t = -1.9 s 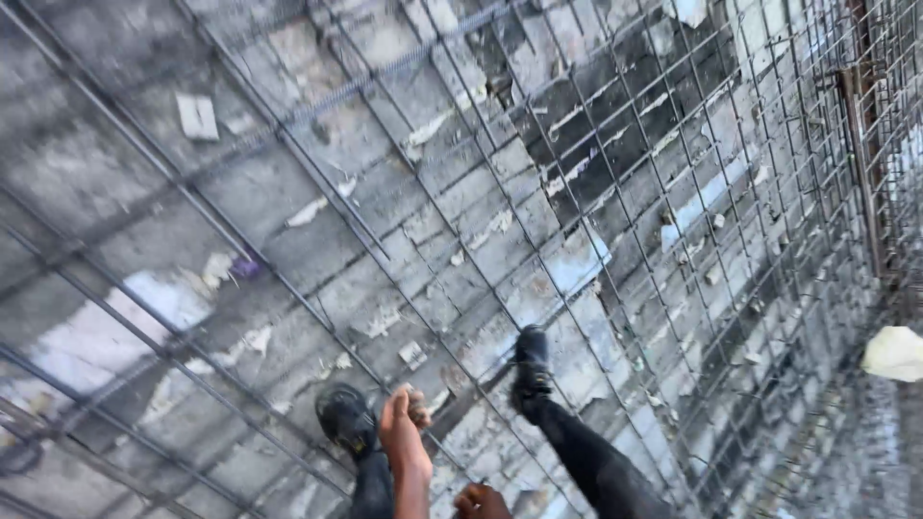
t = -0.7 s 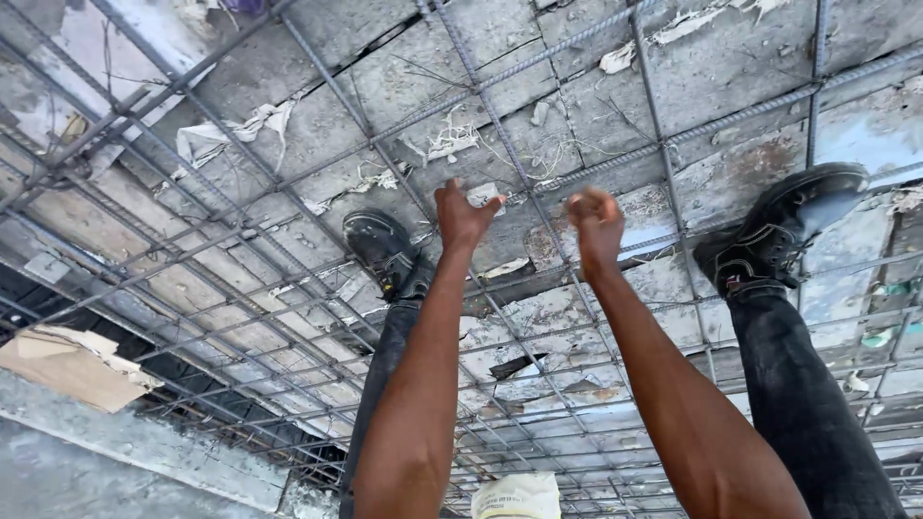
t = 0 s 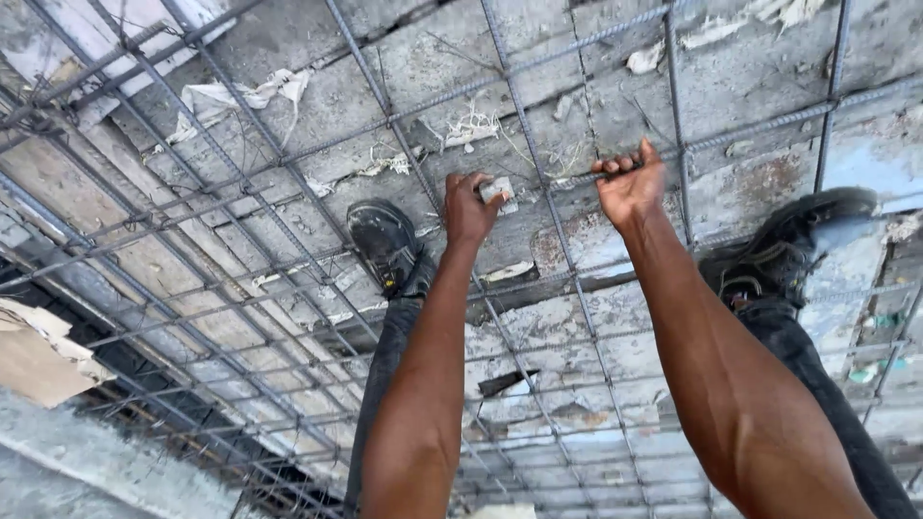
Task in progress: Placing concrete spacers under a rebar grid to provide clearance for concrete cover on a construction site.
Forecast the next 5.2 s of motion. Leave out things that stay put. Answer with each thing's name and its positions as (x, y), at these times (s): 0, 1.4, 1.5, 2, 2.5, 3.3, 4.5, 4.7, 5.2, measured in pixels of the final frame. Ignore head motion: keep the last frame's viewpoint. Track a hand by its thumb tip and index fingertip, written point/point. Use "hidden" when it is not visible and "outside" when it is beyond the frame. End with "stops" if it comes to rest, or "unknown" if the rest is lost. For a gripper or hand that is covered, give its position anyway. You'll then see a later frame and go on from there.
light grey concrete spacer block: (500, 193) (501, 195) (501, 195) (507, 191) (512, 186) (513, 188) (516, 179) (527, 178) (528, 178)
left hand: (504, 194)/(490, 179) (513, 225)/(511, 226) (516, 226)/(512, 224) (526, 227)/(518, 228) (548, 231)/(541, 232) (545, 233)/(539, 234) (544, 243)/(549, 251) (559, 248)/(560, 244) (553, 221)/(554, 210)
right hand: (646, 140)/(637, 161) (654, 169)/(648, 192) (656, 169)/(650, 193) (661, 178)/(656, 202) (668, 186)/(666, 209) (672, 195)/(669, 219) (663, 200)/(663, 221) (663, 190)/(663, 211) (656, 163)/(657, 186)

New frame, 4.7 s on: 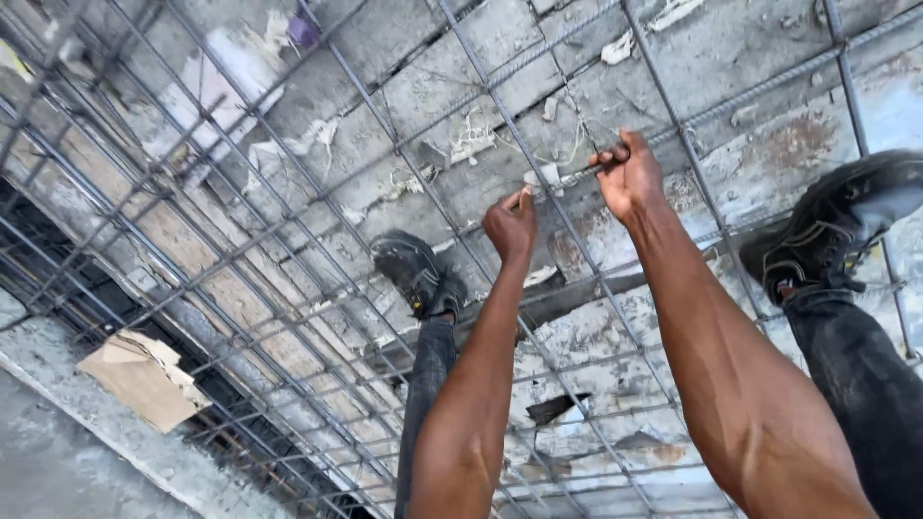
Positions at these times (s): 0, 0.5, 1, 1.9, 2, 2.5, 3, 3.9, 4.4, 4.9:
left hand: (528, 196)/(531, 194) (517, 170)/(520, 162) (518, 146)/(514, 150) (557, 119)/(547, 131) (553, 120)/(547, 135) (529, 117)/(535, 136) (459, 115)/(478, 136) (346, 75)/(385, 98) (266, 56)/(321, 81) (204, 28)/(269, 55)
right hand: (623, 130)/(627, 149) (612, 106)/(617, 127) (598, 75)/(599, 87) (565, 115)/(563, 104) (565, 114)/(564, 105) (536, 117)/(543, 123) (511, 130)/(511, 133) (508, 135)/(510, 135) (485, 124)/(487, 138) (460, 108)/(468, 108)

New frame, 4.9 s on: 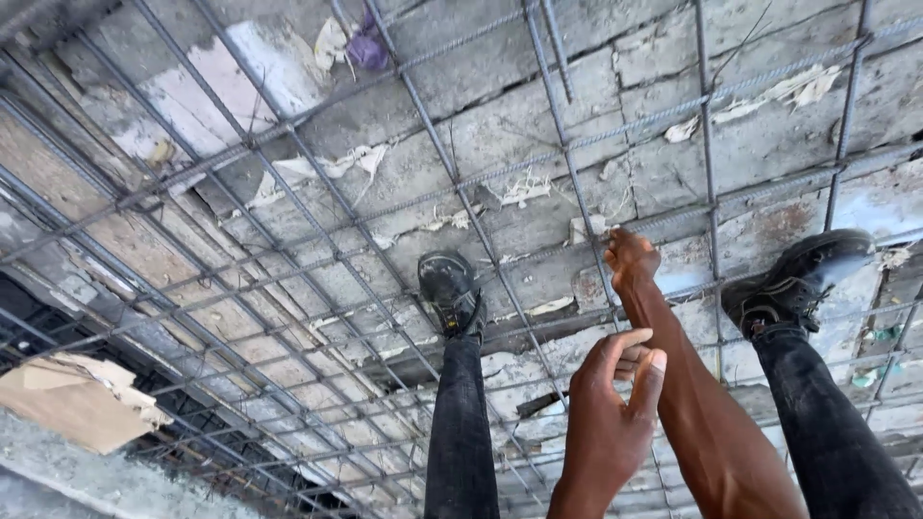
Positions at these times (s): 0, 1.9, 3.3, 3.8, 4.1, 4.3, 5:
right hand: (615, 233)/(626, 238) outside (359, 504)/(359, 493) (328, 496)/(333, 480) (328, 464)/(329, 460) (347, 449)/(348, 450) (381, 394)/(381, 396)

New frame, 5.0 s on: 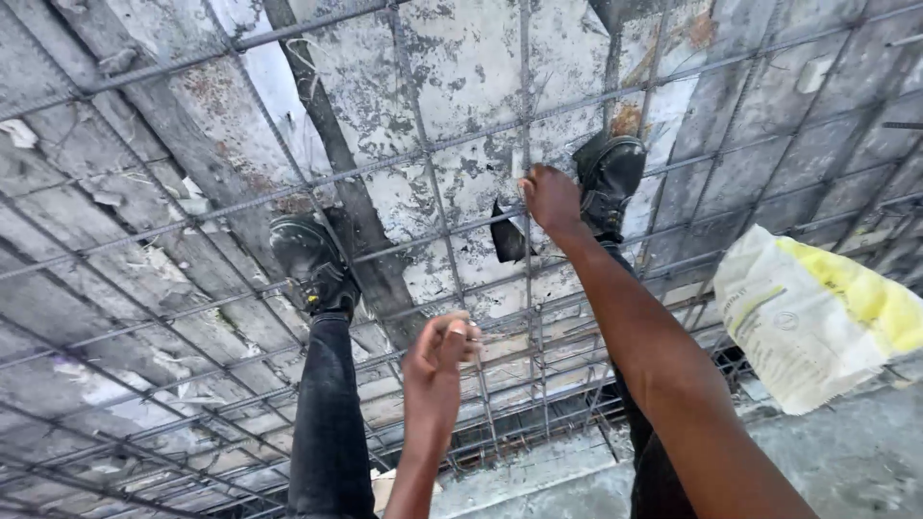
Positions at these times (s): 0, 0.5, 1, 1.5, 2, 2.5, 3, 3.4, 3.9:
left hand: (462, 329)/(471, 322) (452, 316)/(466, 313) (454, 305)/(465, 295) (457, 291)/(467, 295) (449, 297)/(459, 289) (460, 296)/(468, 290) (475, 289)/(482, 292) (478, 290)/(484, 290) (476, 315)/(486, 310)
right hand: (525, 186)/(531, 188) (522, 178)/(519, 183) (513, 169)/(511, 178) (502, 163)/(499, 167) (502, 179)/(505, 188) (512, 178)/(513, 179) (526, 165)/(509, 176) (516, 168)/(516, 164) (507, 175)/(506, 187)

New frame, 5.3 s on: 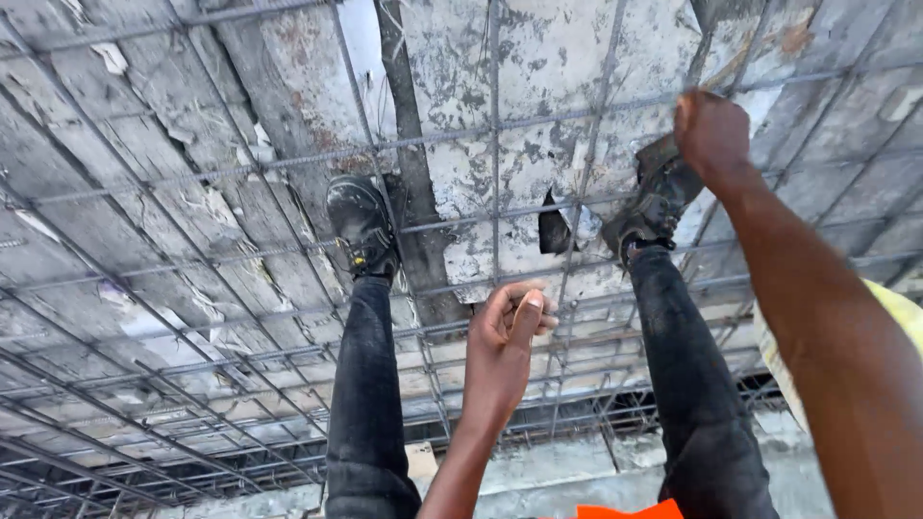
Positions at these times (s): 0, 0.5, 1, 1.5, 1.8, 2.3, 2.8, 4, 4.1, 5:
pale concrete spacer block: (580, 156) (580, 156) (580, 156) (580, 156) (580, 156) (580, 156) (580, 156) (580, 156) (580, 156) (600, 116)
steel rebar grid: (495, 213) (495, 213) (495, 213) (495, 213) (495, 213) (495, 213) (495, 213) (482, 203) (479, 203) (490, 192)
left hand: (537, 303)/(549, 298) (548, 297)/(558, 291) (548, 295)/(556, 296) (534, 293)/(541, 287) (526, 293)/(537, 287) (560, 309)/(569, 299) (545, 298)/(553, 292) (524, 136)/(507, 111) (521, 136)/(506, 110) (505, 107)/(513, 96)
right hand: (671, 112)/(677, 121) (602, 163)/(582, 173) (558, 178)/(549, 176) (605, 166)/(588, 175) (583, 161)/(588, 174) (551, 169)/(563, 173) (577, 182)/(571, 189) (566, 153)/(571, 158) (563, 150)/(567, 153) (579, 106)/(587, 99)

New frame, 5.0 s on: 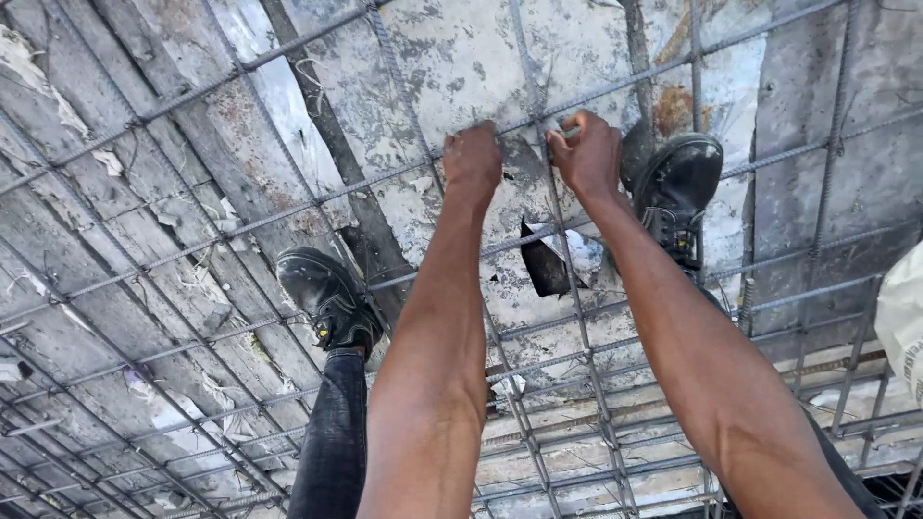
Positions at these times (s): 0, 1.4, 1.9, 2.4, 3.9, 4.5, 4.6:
pale concrete spacer block: (565, 137) (557, 124) (558, 133) (543, 150) (532, 151) (522, 149) (516, 139)
left hand: (484, 158)/(494, 148) (512, 122)/(495, 135) (512, 136)/(494, 137) (499, 138)/(496, 134) (524, 125)/(502, 139) (524, 134)/(498, 139) (520, 144)/(507, 156)
right hand: (551, 136)/(560, 129) (556, 117)/(554, 127) (560, 126)/(556, 135) (564, 130)/(560, 131) (555, 144)/(544, 145) (537, 139)/(523, 125) (539, 131)/(521, 117)

